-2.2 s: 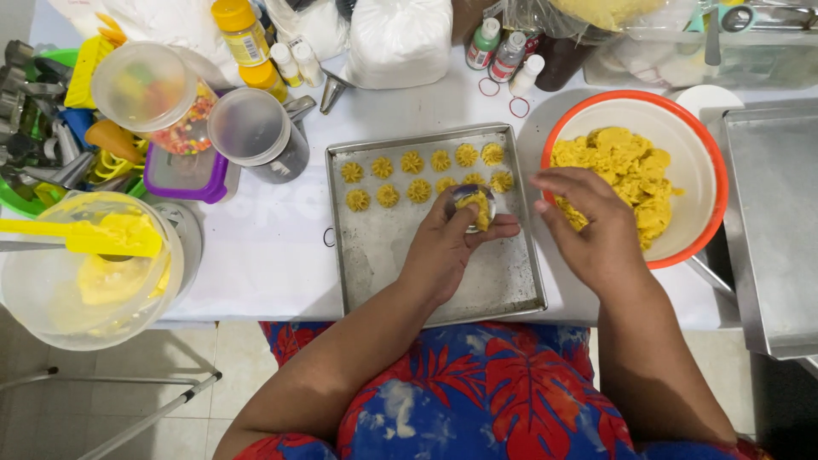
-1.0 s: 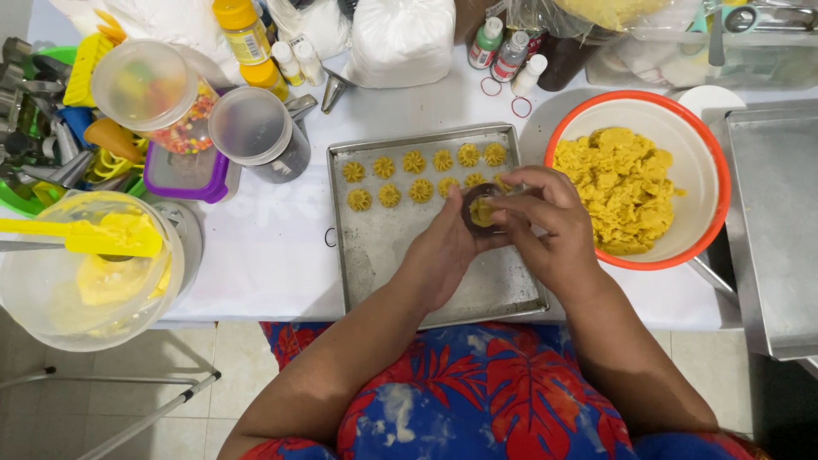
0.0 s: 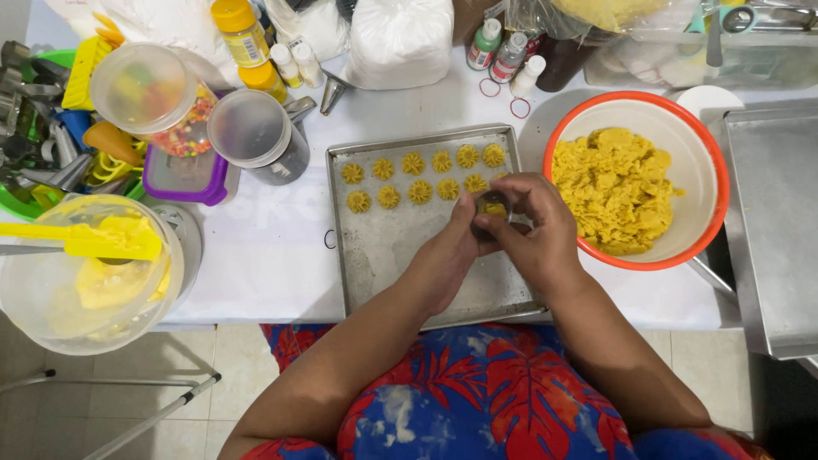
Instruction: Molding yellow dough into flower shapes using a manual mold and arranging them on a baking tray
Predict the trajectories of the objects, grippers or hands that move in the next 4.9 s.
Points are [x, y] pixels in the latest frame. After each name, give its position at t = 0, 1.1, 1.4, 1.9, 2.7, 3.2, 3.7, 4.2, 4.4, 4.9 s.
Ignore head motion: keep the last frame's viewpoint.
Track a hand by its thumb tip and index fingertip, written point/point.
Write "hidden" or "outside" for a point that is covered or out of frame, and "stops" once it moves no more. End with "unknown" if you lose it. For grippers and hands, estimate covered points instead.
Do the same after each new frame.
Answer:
metal cone nozzle mold with dough: [492, 212] [476, 198] [492, 226] [512, 246] [420, 189] [337, 201] [316, 185] [396, 200] [467, 219] [499, 200]
square metal baking tray with flower cookies: [436, 227] [436, 227] [436, 227] [436, 227] [436, 227] [437, 229] [416, 224] stops
left hand: [464, 189]/[512, 186] [452, 193]/[485, 179] [500, 255]/[524, 222] [518, 294]/[549, 261] [386, 193]/[423, 173] [316, 198]/[335, 185] [297, 181]/[313, 167] [368, 186]/[397, 174] [451, 196]/[477, 198] [487, 175]/[500, 172]
right hand: [481, 212]/[497, 179] [471, 236]/[468, 203] [501, 258]/[542, 220] [522, 248]/[530, 248] [524, 234]/[535, 200] [519, 268]/[525, 233] [500, 267]/[499, 234] [527, 246]/[527, 218] [521, 236]/[517, 204] [500, 203]/[496, 174]

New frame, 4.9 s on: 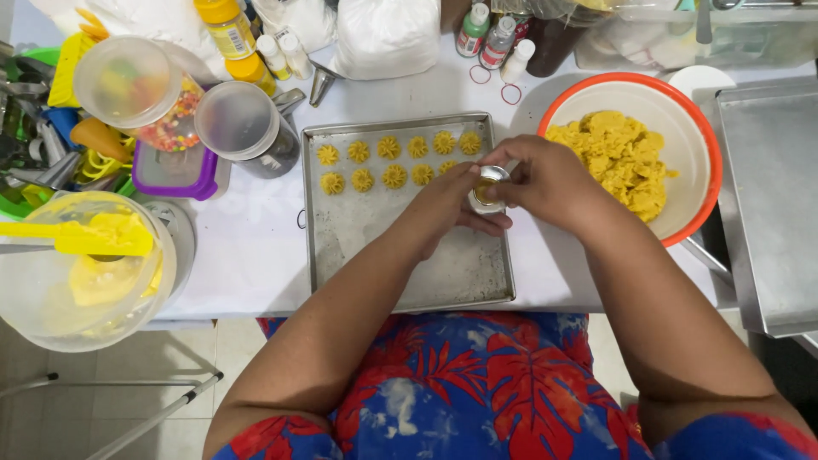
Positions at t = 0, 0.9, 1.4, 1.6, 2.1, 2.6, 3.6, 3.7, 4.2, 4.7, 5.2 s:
left hand: [476, 164]/[490, 161] [479, 165]/[482, 171] [477, 169]/[482, 171] [475, 167]/[482, 172] [475, 172]/[481, 177] [472, 174]/[479, 179] [471, 177]/[480, 183] [470, 177]/[479, 183] [481, 185]/[487, 192] [471, 205]/[475, 171] [467, 208]/[474, 175]
right hand: [491, 192]/[486, 163] [483, 184]/[489, 166] [488, 190]/[490, 175] [488, 190]/[491, 178] [485, 183]/[496, 183] [483, 186]/[493, 185] [486, 192]/[487, 178] [487, 190]/[487, 177] [488, 196]/[491, 181] [486, 195]/[498, 190] [499, 188]/[500, 182]

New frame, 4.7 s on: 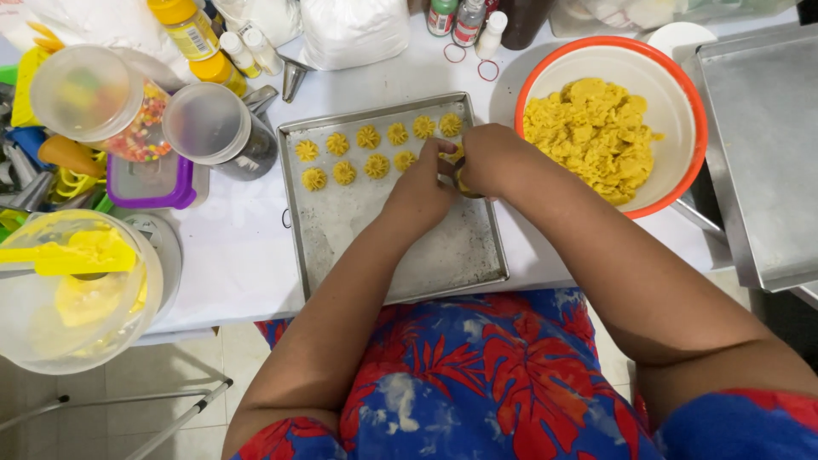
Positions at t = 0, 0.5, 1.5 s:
left hand: [451, 190]/[453, 154] [448, 192]/[453, 158] [427, 199]/[447, 191]
right hand: [468, 178]/[480, 172] [480, 169]/[481, 163] [485, 168]/[482, 180]

